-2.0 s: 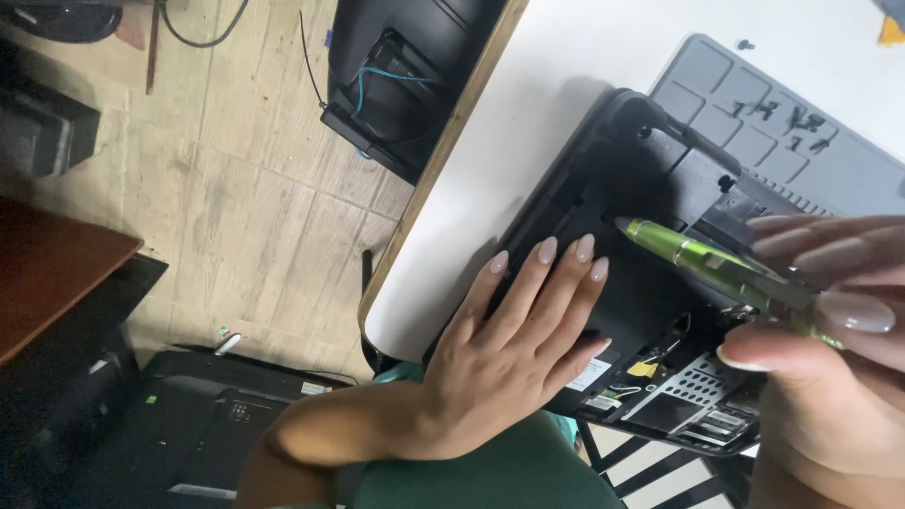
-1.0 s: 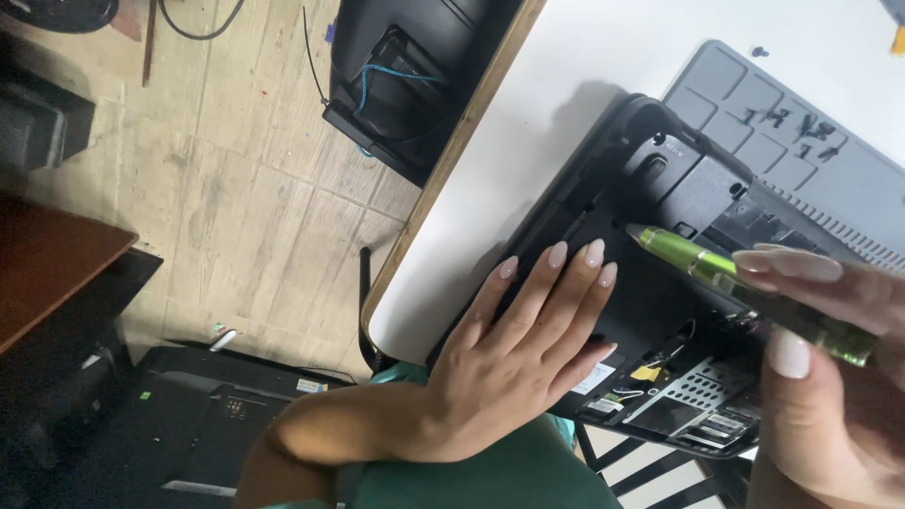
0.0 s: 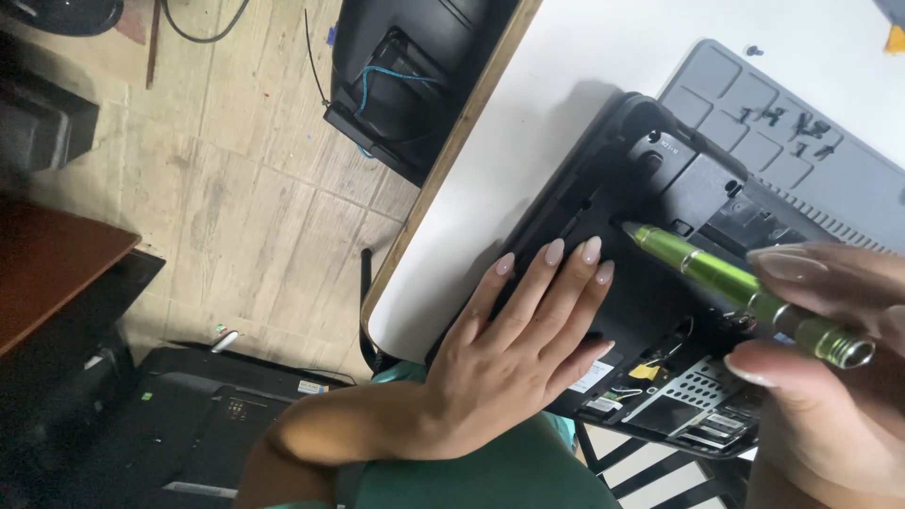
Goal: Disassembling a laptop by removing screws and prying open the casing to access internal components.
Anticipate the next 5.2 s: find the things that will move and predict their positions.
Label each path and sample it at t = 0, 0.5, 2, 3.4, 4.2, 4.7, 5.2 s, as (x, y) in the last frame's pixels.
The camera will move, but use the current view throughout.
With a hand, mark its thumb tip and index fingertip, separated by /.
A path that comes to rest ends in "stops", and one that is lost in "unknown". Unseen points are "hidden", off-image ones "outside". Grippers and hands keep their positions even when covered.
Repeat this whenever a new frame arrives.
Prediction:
green precision screwdriver: (738, 288) (735, 289) hidden (635, 363) (637, 404) (641, 409) (644, 408)
gray round magnet piece: hidden (856, 210) outside hidden (586, 230) (544, 218) (553, 218)
left hand: (614, 345)/(608, 268) (614, 346)/(609, 268) (613, 347)/(609, 271) (598, 361)/(592, 338) (599, 392)/(600, 361) (603, 402)/(597, 366) (591, 401)/(602, 362)

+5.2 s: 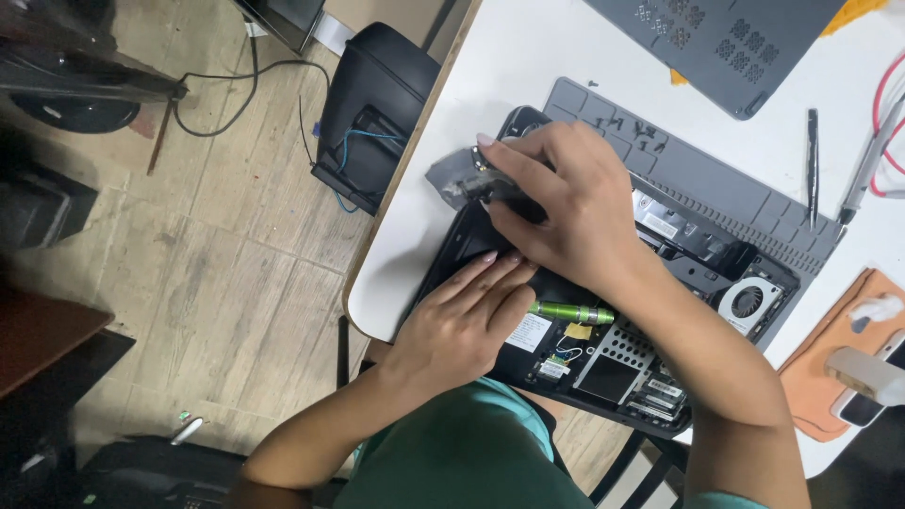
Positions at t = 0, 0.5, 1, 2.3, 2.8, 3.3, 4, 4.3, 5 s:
green precision screwdriver: (559, 310) (559, 305) (558, 304) (560, 310) (564, 312) (623, 420) outside outside (830, 451)
gray round magnet piece: (475, 175) (626, 118) (477, 173) (816, 169) hidden hidden hidden hidden hidden
left hand: (518, 306)/(527, 286) (530, 296)/(531, 282) (527, 296)/(527, 284) (536, 311)/(542, 296) (547, 323)/(546, 300) (614, 444)/(609, 405) outside/(671, 503) (671, 465)/(669, 464) (677, 430)/(669, 421)
right hand: (497, 187)/(489, 139) (622, 143)/(619, 91) (500, 188)/(494, 143) (810, 196)/(859, 155) unknown

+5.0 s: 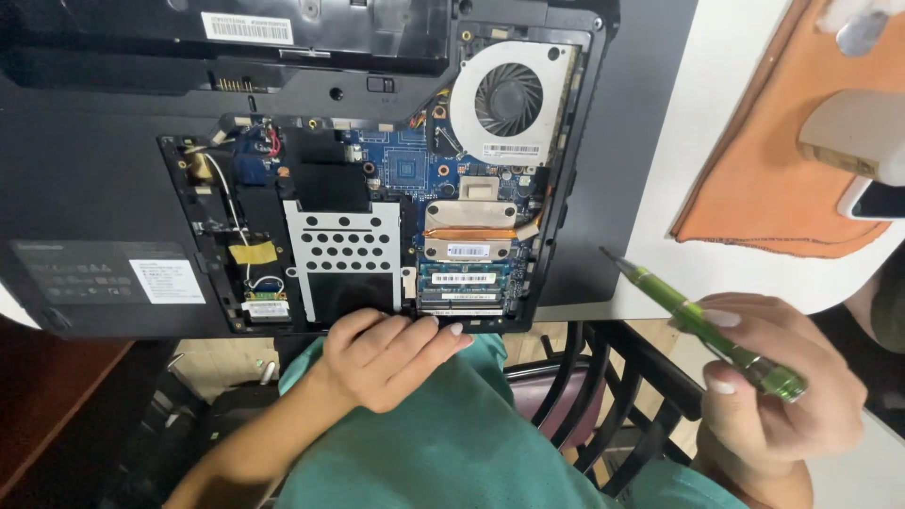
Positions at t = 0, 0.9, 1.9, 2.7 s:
green precision screwdriver: (703, 325) (763, 42) (769, 34) outside
left hand: (471, 341)/(453, 333) (347, 79)/(347, 94) (677, 38)/(661, 69) (693, 45)/(659, 25)
right hand: (716, 366)/(722, 317) (775, 70)/(832, 10) outside/(770, 24) outside

